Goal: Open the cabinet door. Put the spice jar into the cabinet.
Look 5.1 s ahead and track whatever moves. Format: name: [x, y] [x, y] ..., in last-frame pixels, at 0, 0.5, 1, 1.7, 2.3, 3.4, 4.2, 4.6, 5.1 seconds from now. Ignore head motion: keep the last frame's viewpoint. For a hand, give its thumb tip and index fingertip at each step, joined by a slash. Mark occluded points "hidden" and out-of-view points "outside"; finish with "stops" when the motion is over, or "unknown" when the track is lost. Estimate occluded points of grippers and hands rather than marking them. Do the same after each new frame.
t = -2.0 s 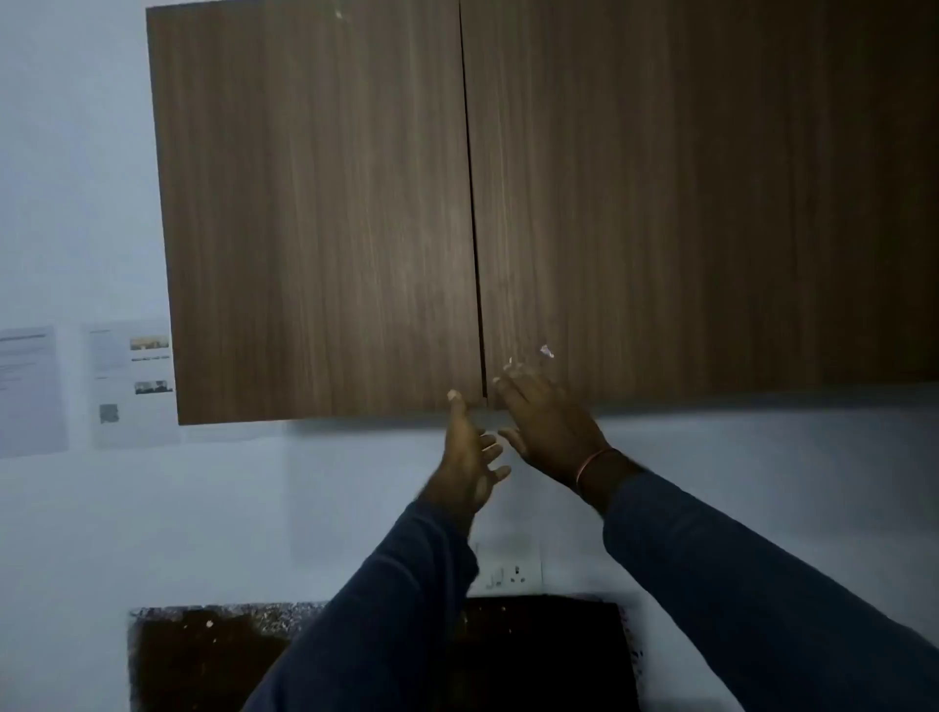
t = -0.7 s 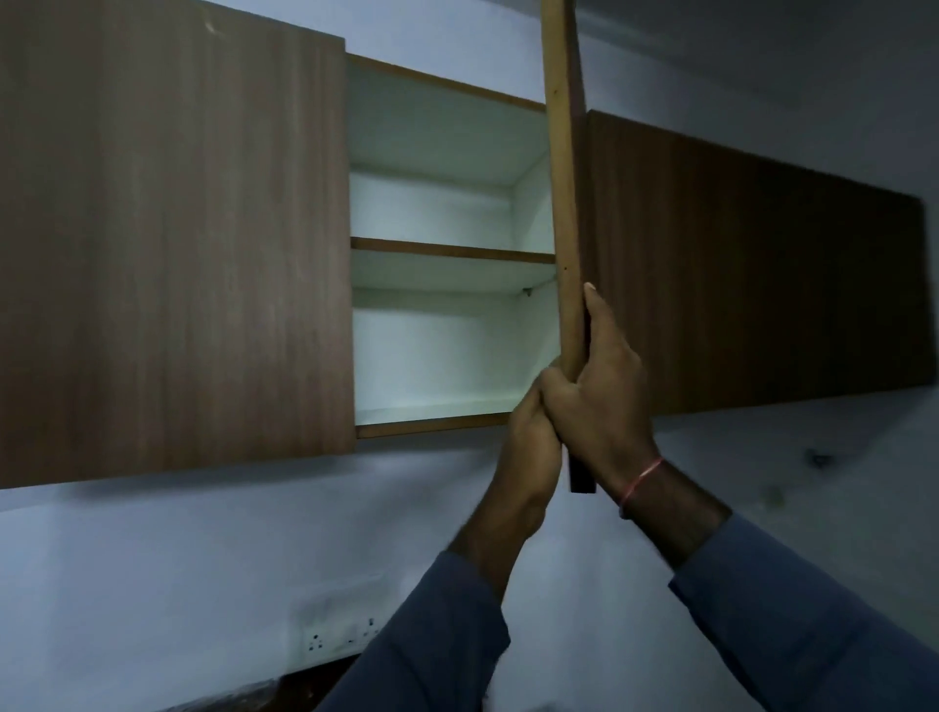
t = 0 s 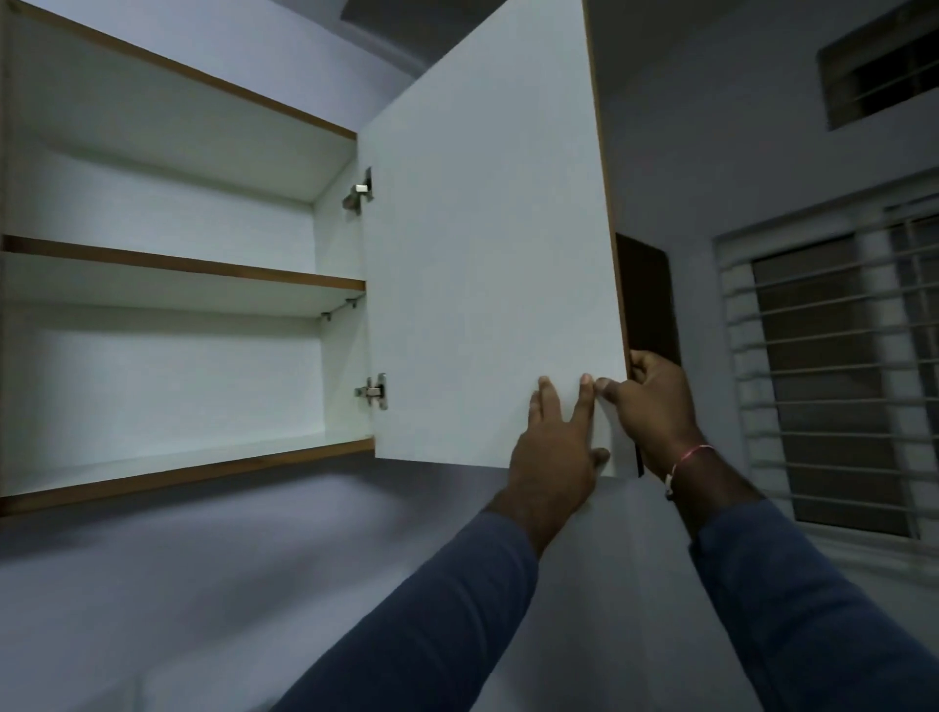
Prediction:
wood-grain cabinet door with white inner face: [491, 250] [473, 274] [473, 274] hidden hidden hidden hidden hidden hidden
left hand: [603, 446]/[583, 370] [475, 459]/[468, 452] [4, 518]/[3, 440] outside unknown
right hand: [596, 379]/[605, 355] [465, 380]/[464, 372] [49, 441]/[46, 436] outside unknown

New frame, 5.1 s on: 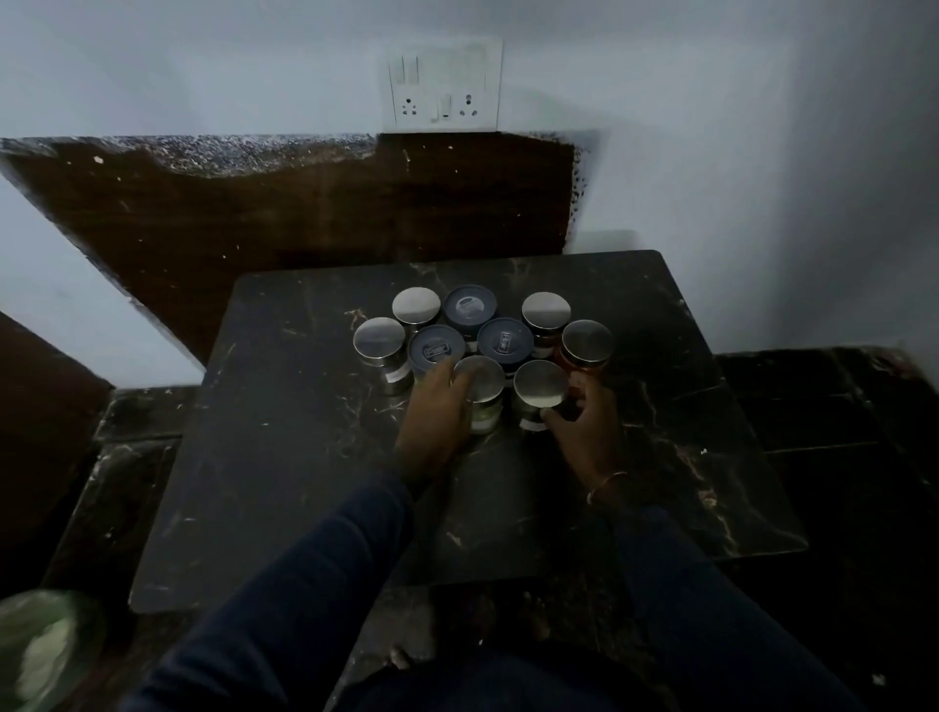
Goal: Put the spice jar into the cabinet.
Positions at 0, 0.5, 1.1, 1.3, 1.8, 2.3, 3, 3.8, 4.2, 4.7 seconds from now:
steel-lidded glass jar of cloves: [538, 396] [535, 397] [527, 373] [497, 376] [438, 351] [399, 353] [408, 380] [414, 386] [425, 349] [347, 170]
steel-lidded glass jar of green fennel seeds: [480, 393] [480, 393] [480, 393] [480, 393] [480, 393] [470, 402] [490, 390] [494, 409] stops
left hand: [466, 405]/[472, 363] [489, 416]/[488, 385] [509, 362]/[505, 351] [495, 368]/[496, 360] [419, 342]/[433, 344] [378, 346]/[389, 347] [395, 369]/[402, 371] [405, 375]/[401, 370] [413, 342]/[418, 336] [305, 170]/[331, 141]
right hand: [542, 410]/[561, 378] [522, 417]/[542, 366] [536, 341]/[524, 345] [516, 344]/[495, 360] [505, 374]/[499, 365] [465, 416]/[468, 363] [496, 340]/[494, 355] [476, 405]/[500, 372] [462, 325]/[468, 333] [372, 148]/[365, 163]

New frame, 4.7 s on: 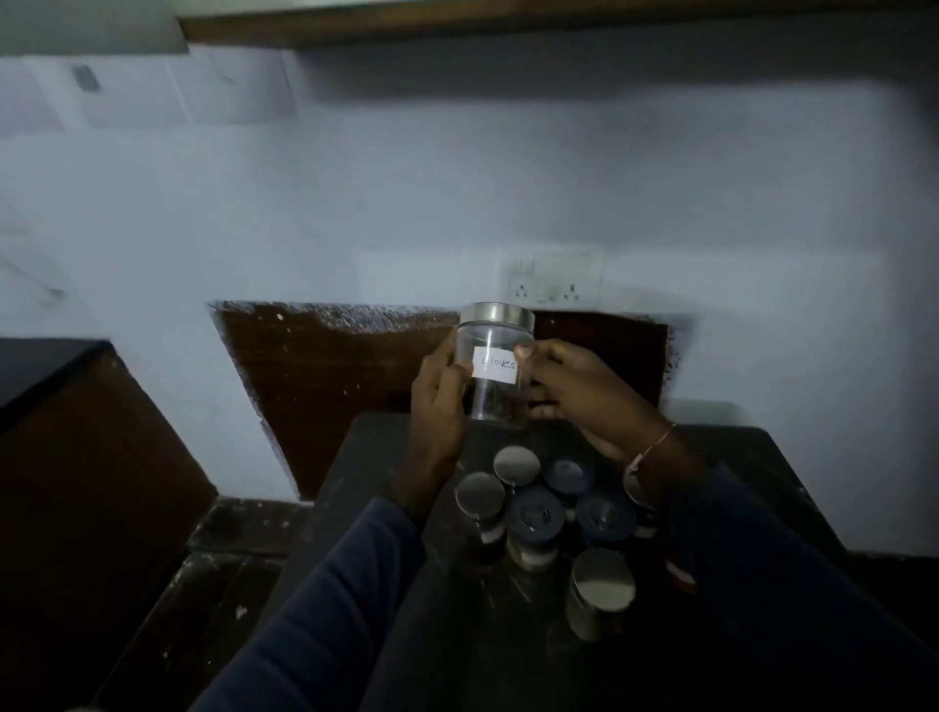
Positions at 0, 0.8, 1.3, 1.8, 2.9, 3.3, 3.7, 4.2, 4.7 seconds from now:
steel-lidded glass jar of cloves: [494, 364] outside outside outside outside stops
steel-lidded glass jar of green fennel seeds: [600, 595] [600, 595] [600, 595] [600, 595] [600, 595] [600, 595] [600, 595] [591, 584] [560, 593]
left hand: [462, 362]/[482, 339] outside outside/[274, 12] outside/[256, 4] outside outside/[286, 12] [520, 484]/[532, 481] [556, 581]/[569, 565] [565, 600]/[546, 571]
right hand: [517, 350]/[506, 356] outside outside outside outside outside [529, 461]/[535, 476] [569, 592]/[596, 534] [562, 540]/[569, 546]

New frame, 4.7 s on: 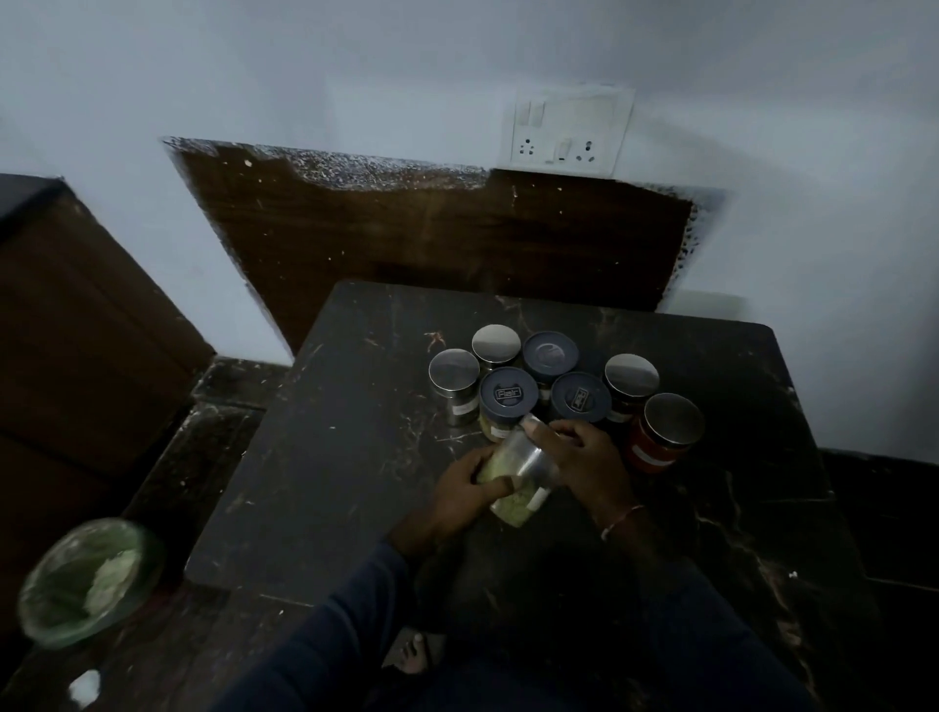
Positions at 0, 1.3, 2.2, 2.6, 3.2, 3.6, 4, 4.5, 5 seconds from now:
steel-lidded glass jar of green fennel seeds: [522, 473] [495, 428] outside outside outside outside outside outside outside
left hand: [524, 480]/[511, 453] [452, 428]/[487, 440] outside outside outside outside outside outside outside
right hand: [529, 426]/[537, 432] [513, 399]/[505, 379] outside outside outside outside outside outside outside

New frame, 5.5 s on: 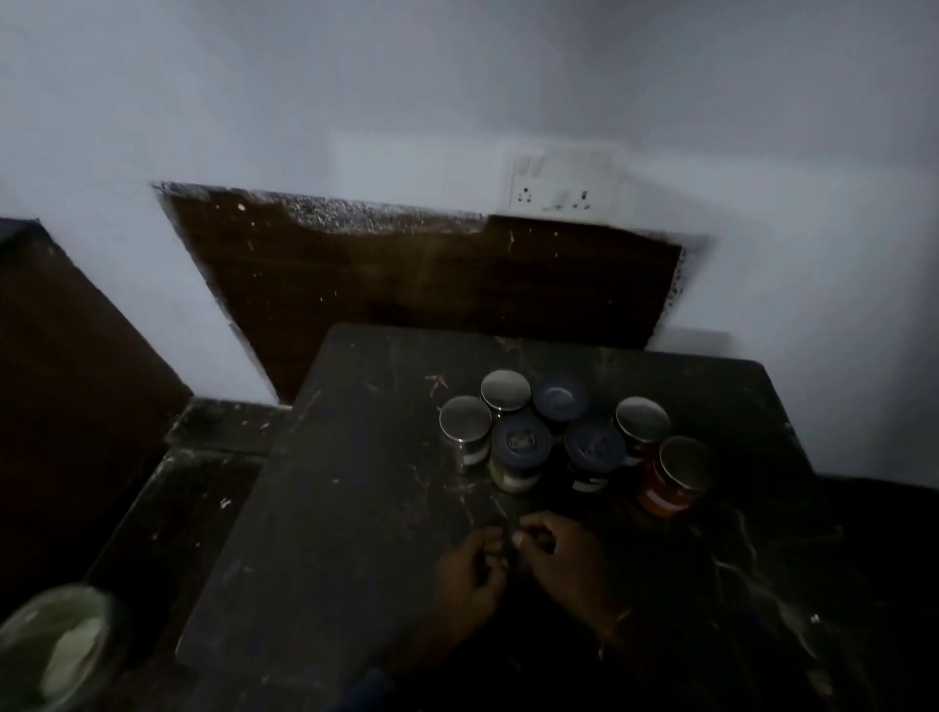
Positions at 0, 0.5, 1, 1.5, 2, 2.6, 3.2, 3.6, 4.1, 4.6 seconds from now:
steel-lidded glass jar of black pepper: [467, 432] [478, 434] [480, 464] [521, 506] [517, 467] [425, 204] outside outside outside outside
left hand: [496, 572]/[501, 540] [493, 447]/[467, 392] [492, 481]/[470, 442] [499, 478]/[490, 453] [514, 475]/[478, 439] [386, 207]/[394, 178] outside outside outside outside
right hand: [513, 538]/[515, 525] [515, 530]/[525, 497] [546, 532]/[556, 499] [529, 545]/[540, 481] [517, 507]/[523, 464] [440, 212]/[459, 165] outside outside outside outside

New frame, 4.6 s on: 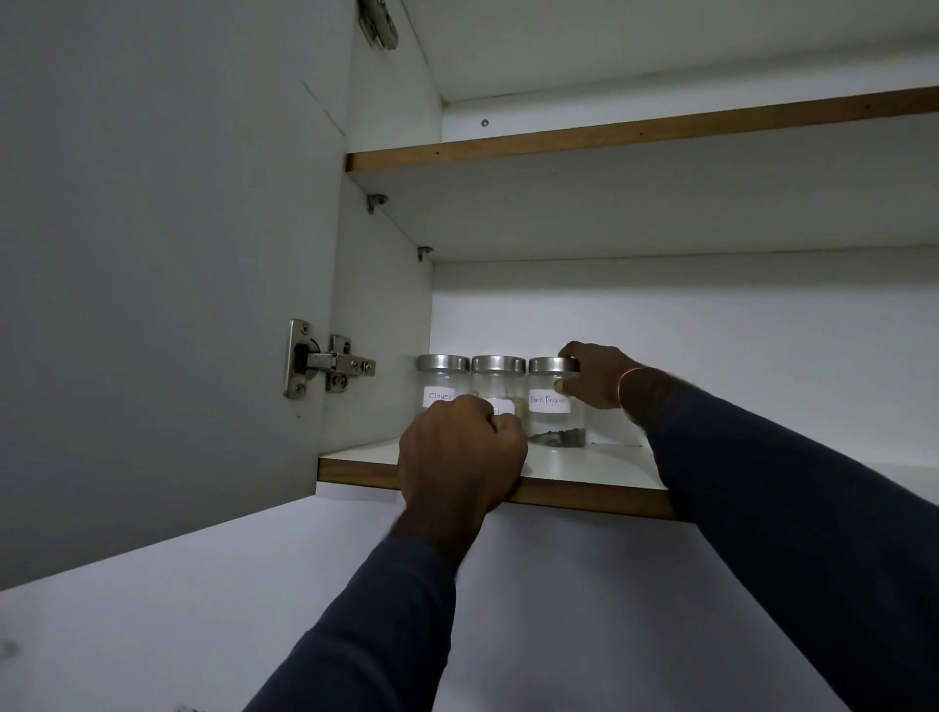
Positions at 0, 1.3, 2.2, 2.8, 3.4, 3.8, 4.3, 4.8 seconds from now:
steel-lidded glass jar of cinnamon: hidden hidden outside outside hidden hidden outside [817, 546]
left hand: [494, 412]/[484, 448] [546, 447]/[548, 457] outside outside unknown
right hand: [555, 383]/[563, 364] [582, 489]/[598, 511] unknown

